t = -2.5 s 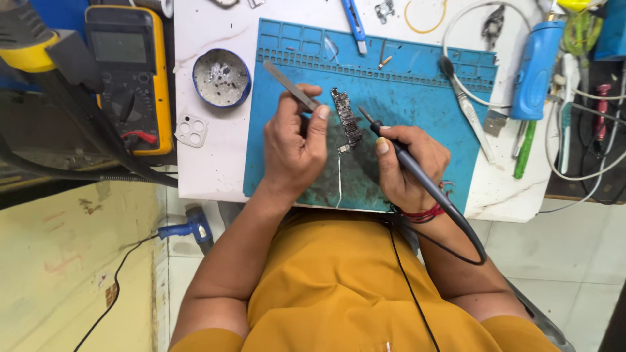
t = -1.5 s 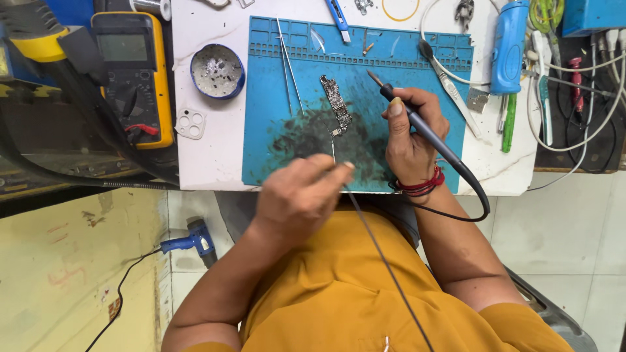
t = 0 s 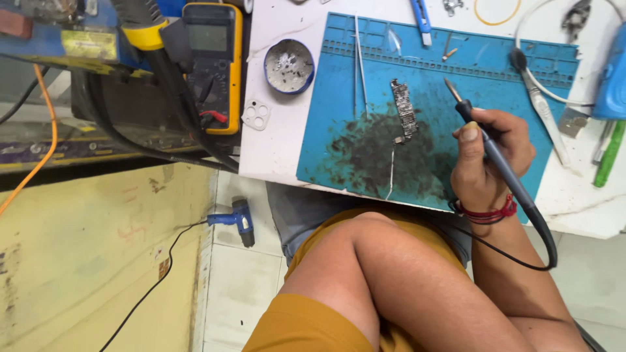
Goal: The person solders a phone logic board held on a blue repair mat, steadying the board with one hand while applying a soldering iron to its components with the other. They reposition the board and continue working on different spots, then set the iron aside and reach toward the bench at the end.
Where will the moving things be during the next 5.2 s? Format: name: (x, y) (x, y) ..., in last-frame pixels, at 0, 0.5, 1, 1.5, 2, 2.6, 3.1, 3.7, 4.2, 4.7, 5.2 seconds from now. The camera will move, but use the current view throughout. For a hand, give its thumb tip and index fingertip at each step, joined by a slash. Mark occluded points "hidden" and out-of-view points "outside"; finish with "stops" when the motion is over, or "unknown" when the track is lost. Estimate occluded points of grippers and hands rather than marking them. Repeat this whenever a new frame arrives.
dark gray soldering iron: (500, 163) (481, 164) (464, 164) (504, 157) (487, 166) (503, 162) (496, 161) (492, 163) stops
phone logic board: (404, 110) (404, 110) (404, 110) (404, 110) (404, 107) (411, 121) stops
right hand: (469, 124)/(478, 117) (450, 122)/(456, 114) (440, 124)/(455, 108) (466, 125)/(475, 116) (448, 132)/(451, 132) (460, 128)/(463, 132) (451, 129)/(456, 135) (447, 130)/(452, 137) stops

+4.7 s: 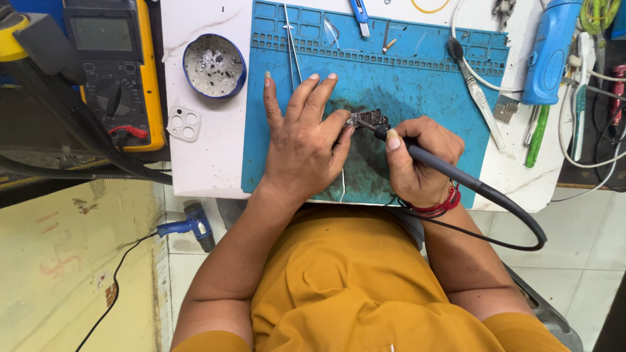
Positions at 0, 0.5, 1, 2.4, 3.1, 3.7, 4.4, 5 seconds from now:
dark gray soldering iron: (436, 163) (435, 164) (435, 165) (432, 167) (433, 167) (447, 163) (435, 180) (433, 182)
left hand: (351, 130)/(344, 119) (352, 130)/(344, 119) (352, 130)/(344, 119) (351, 130)/(344, 120) (351, 130)/(343, 120) (361, 144)/(344, 103) (368, 162)/(357, 101) (368, 162)/(356, 101)
right hand: (392, 130)/(398, 136) (392, 131)/(397, 137) (391, 131)/(397, 137) (389, 133)/(394, 139) (388, 132)/(393, 138) (410, 134)/(425, 124) (399, 146)/(403, 149) (397, 148)/(401, 151)

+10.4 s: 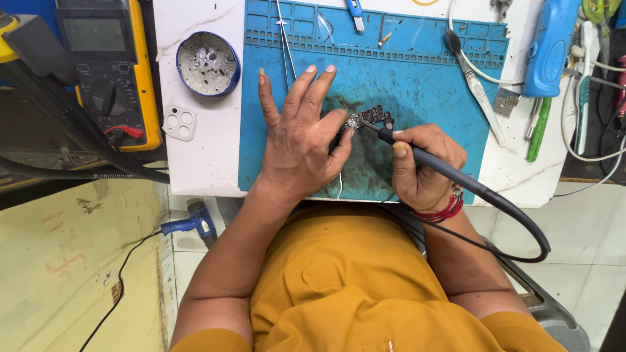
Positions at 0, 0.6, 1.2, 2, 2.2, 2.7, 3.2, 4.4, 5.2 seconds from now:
dark gray soldering iron: (439, 166) (436, 166) (436, 168) (427, 171) (432, 168) (431, 170) (431, 170) (428, 172) (434, 170)

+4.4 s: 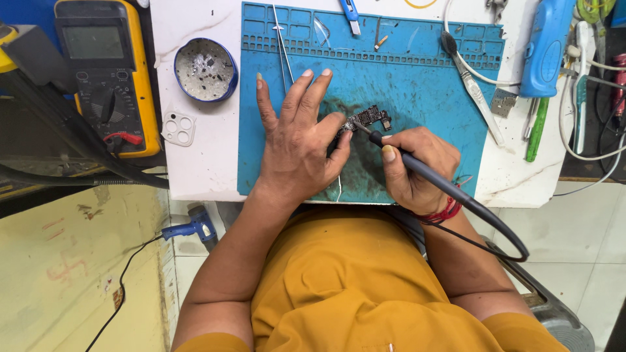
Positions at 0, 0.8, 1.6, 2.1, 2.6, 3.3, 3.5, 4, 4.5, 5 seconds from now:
dark gray soldering iron: (427, 174) (433, 172) (439, 177) (441, 179) (443, 186) (389, 166) (410, 160) (435, 173) (424, 171) (422, 171)
left hand: (348, 134)/(336, 130) (348, 134)/(335, 130) (332, 118)/(293, 69) unknown
right hand: (388, 141)/(393, 142) (392, 139)/(396, 141) (401, 143)/(403, 142) (403, 145)/(406, 142) (405, 143)/(412, 129) (367, 145)/(375, 117) (380, 140)/(415, 109) (398, 145)/(400, 145) (387, 143)/(389, 142) (386, 143)/(388, 142)

